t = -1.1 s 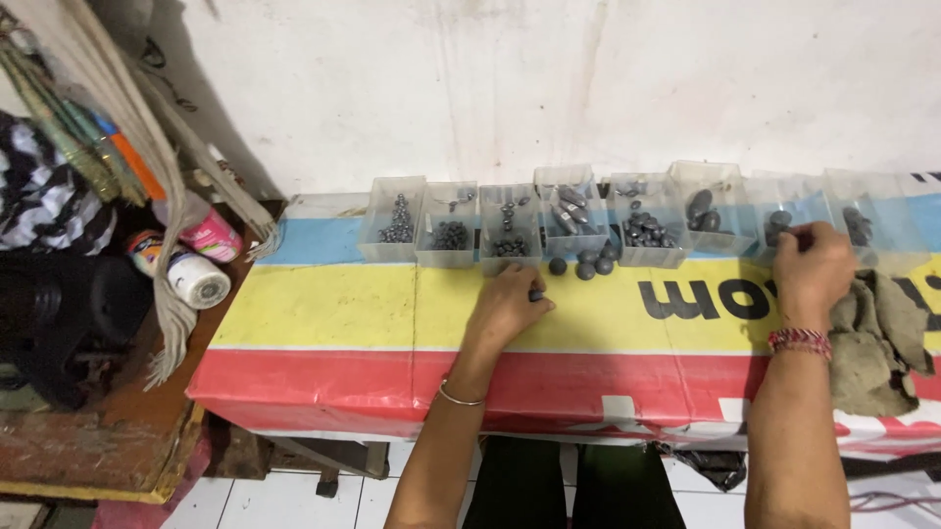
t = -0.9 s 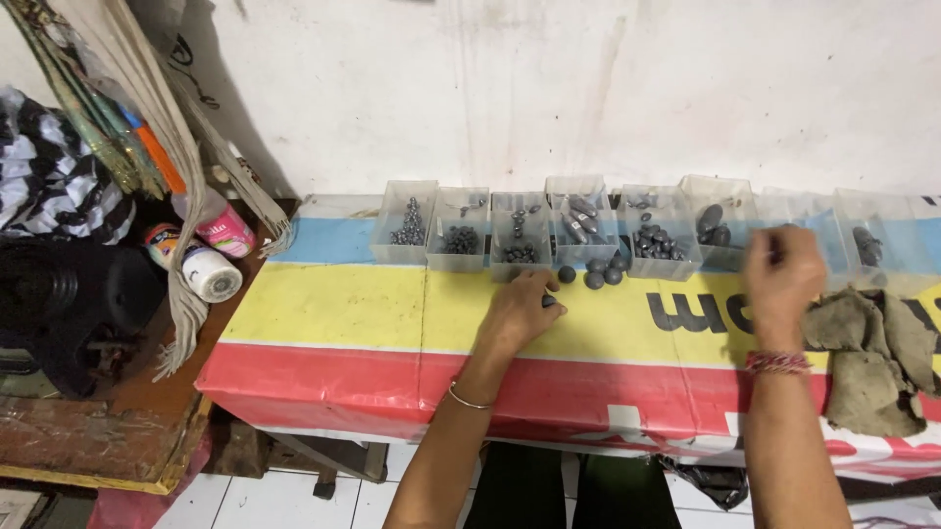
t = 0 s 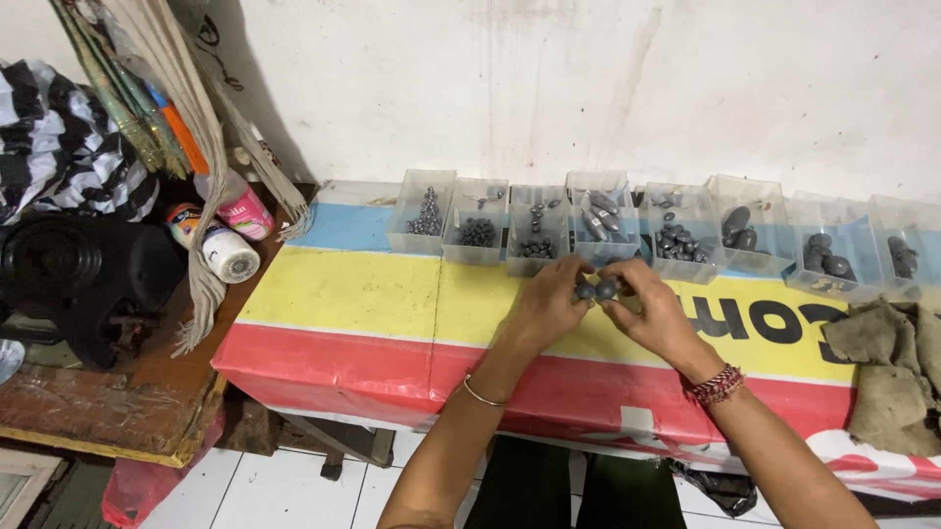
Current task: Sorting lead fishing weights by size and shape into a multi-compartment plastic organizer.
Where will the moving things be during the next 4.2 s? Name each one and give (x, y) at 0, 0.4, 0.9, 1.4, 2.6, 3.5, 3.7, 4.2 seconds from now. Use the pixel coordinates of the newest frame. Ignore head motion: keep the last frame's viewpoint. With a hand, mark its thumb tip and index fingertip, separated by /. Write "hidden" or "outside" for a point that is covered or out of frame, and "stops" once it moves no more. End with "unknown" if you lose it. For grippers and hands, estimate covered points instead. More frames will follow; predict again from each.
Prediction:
round dark lead weight: (585, 291) (593, 281) (598, 279) stops
round dark lead weight: (606, 289) (615, 280) (620, 273) (623, 276) (624, 283) stops
left hand: (589, 302)/(591, 271) (597, 297)/(600, 264) (607, 293)/(601, 261) stops
right hand: (602, 306)/(600, 274) (615, 293)/(619, 265) (633, 277)/(627, 251) (634, 279)/(624, 258) (625, 303)/(625, 264) (627, 306)/(629, 277) (628, 305)/(630, 279) (621, 300)/(611, 269)

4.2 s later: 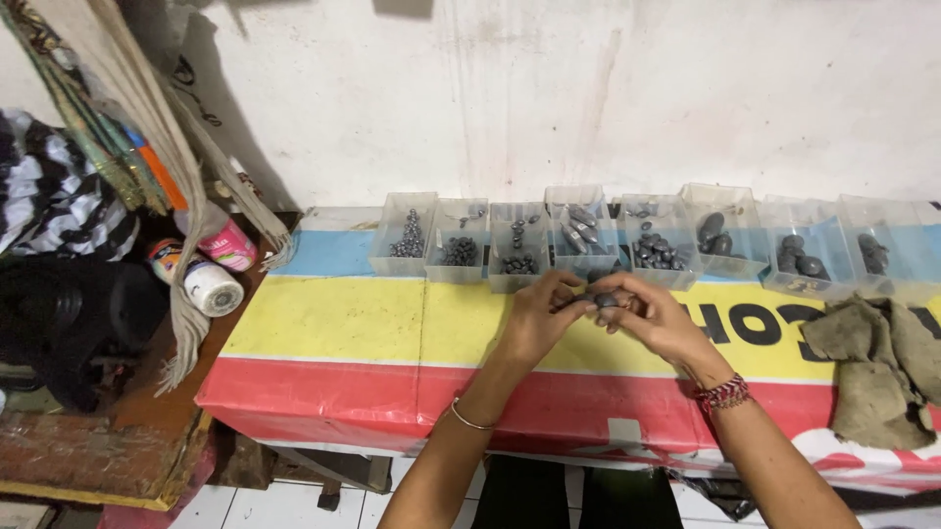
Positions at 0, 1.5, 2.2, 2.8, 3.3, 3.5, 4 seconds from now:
round dark lead weight: hidden (595, 295) (595, 295) (589, 301) (585, 306) (585, 308) (575, 292)
left hand: (591, 304)/(578, 282) (580, 314)/(574, 300) (585, 323)/(580, 308) (597, 320)/(603, 288) (590, 315)/(584, 295) (588, 313)/(587, 289) (582, 297)/(579, 278)
right hand: (604, 314)/(592, 283) (825, 249)/(825, 248) (776, 297)/(780, 285) (800, 259)/(803, 248) (596, 292)/(599, 285) (595, 292)/(597, 280) (600, 293)/(592, 279)

